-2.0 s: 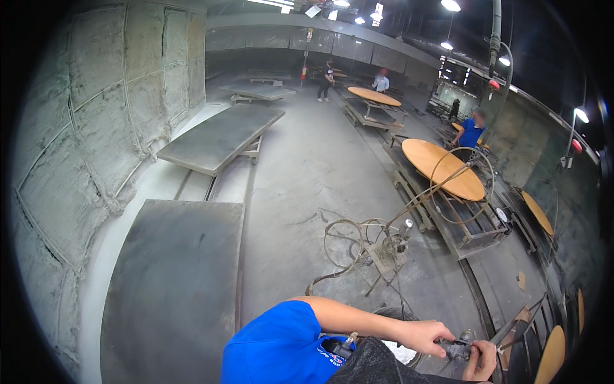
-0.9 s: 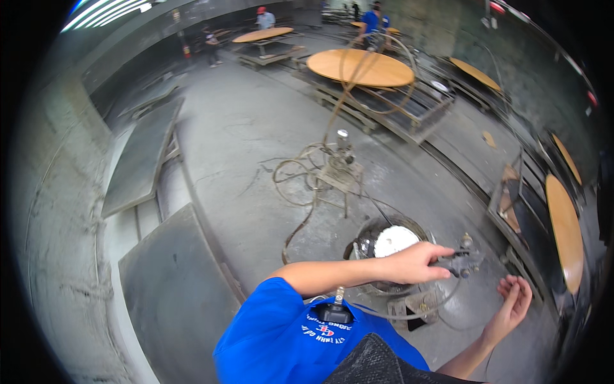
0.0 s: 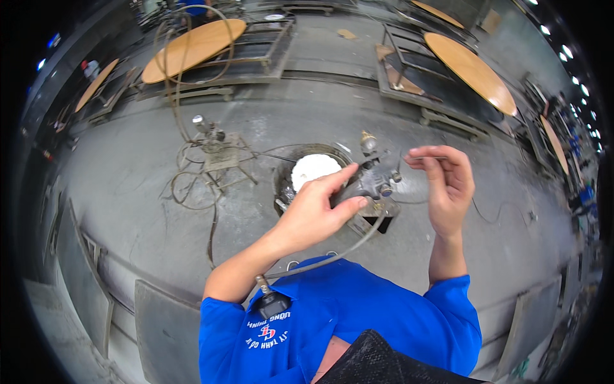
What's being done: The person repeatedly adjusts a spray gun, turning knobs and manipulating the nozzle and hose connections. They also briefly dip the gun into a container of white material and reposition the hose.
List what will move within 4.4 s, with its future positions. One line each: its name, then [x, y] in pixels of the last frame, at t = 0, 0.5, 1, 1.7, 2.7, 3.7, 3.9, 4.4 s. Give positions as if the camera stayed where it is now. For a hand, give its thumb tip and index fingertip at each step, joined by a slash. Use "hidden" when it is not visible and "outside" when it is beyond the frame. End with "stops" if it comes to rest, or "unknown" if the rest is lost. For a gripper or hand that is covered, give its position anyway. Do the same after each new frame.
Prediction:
grey spray gun with brass nozzle: [370, 181] [386, 188] [396, 196] [399, 193] [399, 190] [407, 187] stops
thin metal blade: [425, 157] [389, 164] [398, 171] [400, 172] [399, 167] [403, 166] stops
paired grey and brown spray hoses: [264, 276] [258, 274] [223, 255] [227, 259] [279, 276] [287, 277] stops
left hand: [362, 203]/[352, 167] [375, 214]/[367, 170] [385, 220]/[378, 179] [389, 216]/[380, 179] [389, 211]/[381, 174] [395, 208]/[387, 173] [394, 208]/[385, 174] [395, 204]/[388, 170]
right hand: [426, 158]/[428, 146] [408, 171]/[406, 166] [417, 181]/[415, 177] [419, 181]/[414, 174] [421, 178]/[415, 170] [426, 173]/[418, 166] stops

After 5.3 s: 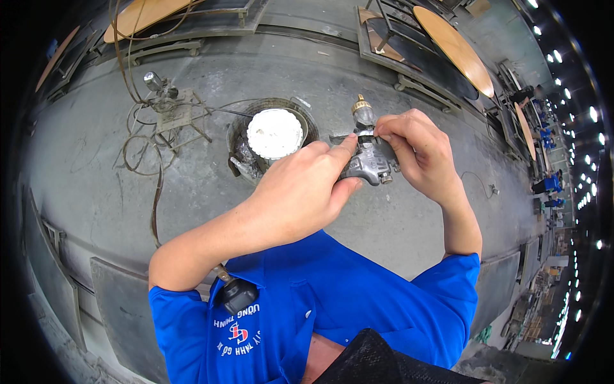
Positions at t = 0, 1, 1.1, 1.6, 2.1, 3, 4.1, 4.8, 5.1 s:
grey spray gun with brass nozzle: [369, 159] [134, 140] [113, 175] [112, 263] [101, 270] hidden hidden [62, 125] [89, 97]
thin metal blade: [367, 132] hidden hidden [205, 121] [92, 236] hidden hidden hidden hidden
paired grey and brown spray hoses: [158, 240] [219, 251] [220, 256] [216, 283] [186, 265] [100, 276] [36, 169] [74, 91] [98, 87]
left hand: [353, 184]/[348, 139] [165, 163]/[148, 144] [144, 190]/[124, 173] [124, 258]/[122, 251] [112, 259]/[95, 240] unknown
right hand: [389, 135]/[384, 130] [375, 72]/[368, 63] [354, 72]/[347, 64] [214, 111]/[207, 112] [95, 230]/[94, 230] [92, 259]/[99, 268] [49, 159]/[52, 157] [46, 115]/[44, 124] [73, 103]/[78, 89]

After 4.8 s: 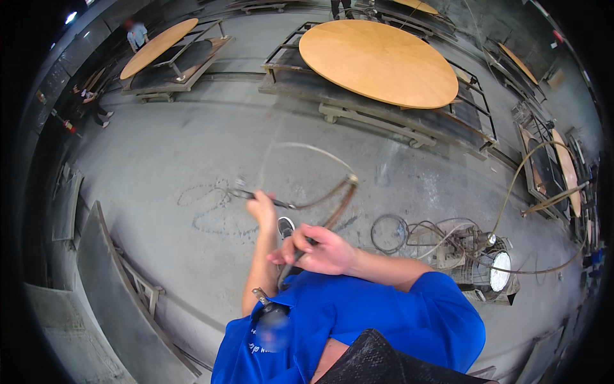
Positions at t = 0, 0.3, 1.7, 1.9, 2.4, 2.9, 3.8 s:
grey spray gun with brass nozzle: [248, 196] [303, 163] [371, 126] [366, 150] [338, 155] [329, 170] [306, 181]
paired grey and brown spray hoses: [352, 180] [392, 192] [321, 201] [280, 206] [217, 166] [193, 193] [188, 246]
left hand: [257, 191]/[265, 197] [311, 164]/[315, 176] [320, 126]/[321, 133] [309, 131]/[312, 138] [285, 131]/[289, 134] [261, 139]/[264, 143] [248, 157]/[250, 162]
right hand: [305, 227]/[306, 255] [322, 189]/[325, 160] [372, 123]/[362, 128] [371, 144]/[361, 154] [341, 148]/[328, 161] [330, 162]/[321, 177] [306, 175]/[299, 186]

